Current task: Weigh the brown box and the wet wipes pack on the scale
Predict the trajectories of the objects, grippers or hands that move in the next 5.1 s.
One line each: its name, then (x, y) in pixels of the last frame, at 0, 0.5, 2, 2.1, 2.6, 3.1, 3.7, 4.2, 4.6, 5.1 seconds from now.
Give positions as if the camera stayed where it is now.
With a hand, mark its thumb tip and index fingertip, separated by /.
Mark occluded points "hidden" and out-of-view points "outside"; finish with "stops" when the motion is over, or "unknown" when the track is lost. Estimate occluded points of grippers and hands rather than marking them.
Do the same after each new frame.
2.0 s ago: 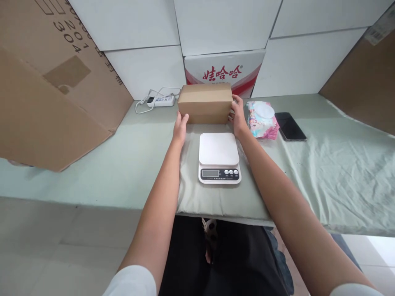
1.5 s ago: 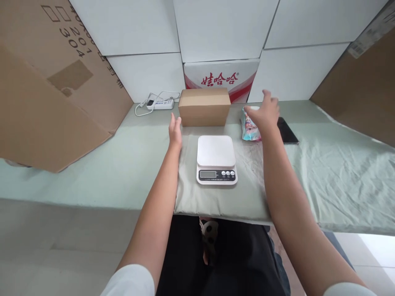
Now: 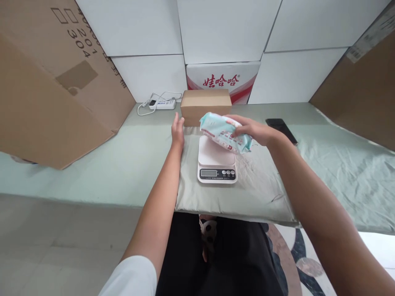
brown cardboard box: (206, 107) (206, 107) (206, 107) (206, 107) (206, 107) (206, 107) (206, 107) (206, 108) (221, 112) (224, 135)
pink and blue wet wipes pack: (225, 133) (219, 143) (218, 143) (218, 143) (237, 144) (252, 133) (264, 123) stops
left hand: (182, 115)/(177, 110) (184, 116)/(178, 110) (184, 116)/(180, 108) (184, 117)/(180, 109) (184, 117)/(178, 111) (185, 116)/(180, 111) (186, 115)/(183, 109) (186, 114)/(183, 108) (182, 136)/(182, 122) (185, 167)/(182, 148)
right hand: (231, 135)/(219, 121) (228, 154)/(205, 131) (219, 155)/(204, 131) (218, 154)/(205, 130) (233, 144)/(227, 128) unknown

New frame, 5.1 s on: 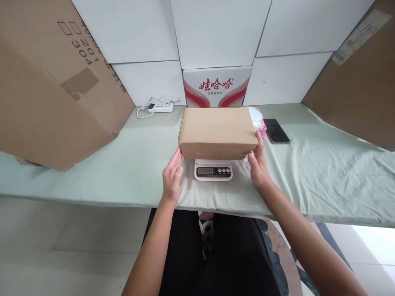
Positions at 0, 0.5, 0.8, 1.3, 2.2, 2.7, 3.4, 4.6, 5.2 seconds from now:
brown cardboard box: (217, 133) (217, 135) (217, 135) (217, 135) (217, 135) (206, 97) (204, 111) stops
pink and blue wet wipes pack: (257, 123) (257, 123) (257, 123) (257, 123) (257, 123) (257, 123) (257, 123) (247, 120) (211, 142)
left hand: (181, 164)/(179, 147) (179, 165)/(176, 146) (163, 163)/(163, 146) (166, 163)/(166, 149) (181, 163)/(179, 146) (177, 119)/(179, 111) (180, 120)/(176, 116) (176, 119)/(172, 114) (174, 120)/(170, 114)
right hand: (248, 151)/(255, 127) (252, 150)/(258, 127) (277, 144)/(273, 130) (273, 143)/(259, 145) (254, 148)/(255, 128) unknown

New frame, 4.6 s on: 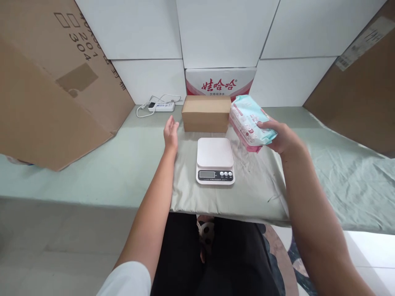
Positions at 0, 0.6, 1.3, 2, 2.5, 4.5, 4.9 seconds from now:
pink and blue wet wipes pack: (252, 123) (215, 145) (215, 145) (214, 146) (214, 146) (257, 127) (253, 127)
right hand: (256, 125)/(249, 114) (225, 158)/(204, 135) (224, 160)/(216, 129) (225, 163)/(227, 129) (210, 162)/(200, 126) (246, 121)/(256, 113) (241, 117)/(252, 109)

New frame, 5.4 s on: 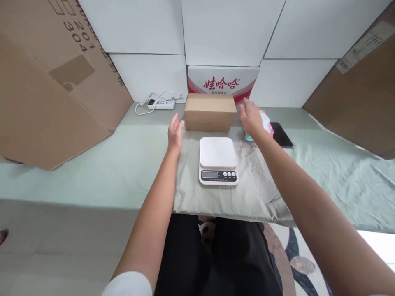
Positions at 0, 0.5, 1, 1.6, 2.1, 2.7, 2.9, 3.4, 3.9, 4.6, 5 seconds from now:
brown cardboard box: (210, 112) (217, 98) (225, 137) (224, 137) (224, 137) (224, 137) (225, 137) (218, 113) (211, 107) stops
left hand: (184, 118)/(179, 111) (187, 122)/(184, 108) (189, 164)/(185, 145) (175, 162)/(179, 143) (168, 164)/(179, 143) (170, 164)/(180, 143) (175, 163)/(183, 144) (165, 134)/(176, 118) (180, 112)/(185, 108) (177, 113)/(179, 111) (174, 113)/(176, 110)

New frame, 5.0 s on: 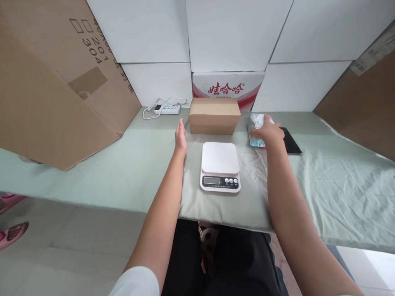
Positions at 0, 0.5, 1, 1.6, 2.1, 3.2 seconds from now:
pink and blue wet wipes pack: (262, 131) (256, 127) (222, 151) (223, 150) (269, 132) (269, 132)
left hand: (178, 119)/(181, 116) (180, 120)/(182, 117) (182, 121)/(183, 117) (181, 121)/(183, 117) (179, 122)/(183, 118) (187, 125)/(189, 119)
right hand: (250, 135)/(266, 118) (257, 132)/(252, 116) (229, 164)/(211, 142) (233, 166)/(222, 136) (240, 155)/(237, 130) (270, 131)/(273, 149)

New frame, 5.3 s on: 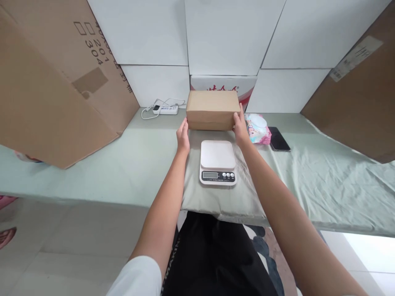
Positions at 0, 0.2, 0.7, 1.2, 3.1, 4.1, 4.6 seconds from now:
brown cardboard box: (213, 110) (221, 114) (227, 141) (227, 143) (211, 114) stops
pink and blue wet wipes pack: (257, 129) (257, 129) (257, 129) (257, 129) (257, 129) (255, 129) (229, 139)
left hand: (186, 119)/(187, 114) (185, 132)/(186, 121) (189, 163)/(188, 148) (188, 163)/(189, 150) (186, 118)/(184, 115) (175, 119)/(175, 116) (179, 122)/(177, 116)
right hand: (236, 111)/(240, 100) (248, 123)/(255, 105) (257, 153)/(259, 134) (257, 154)/(259, 135) unknown

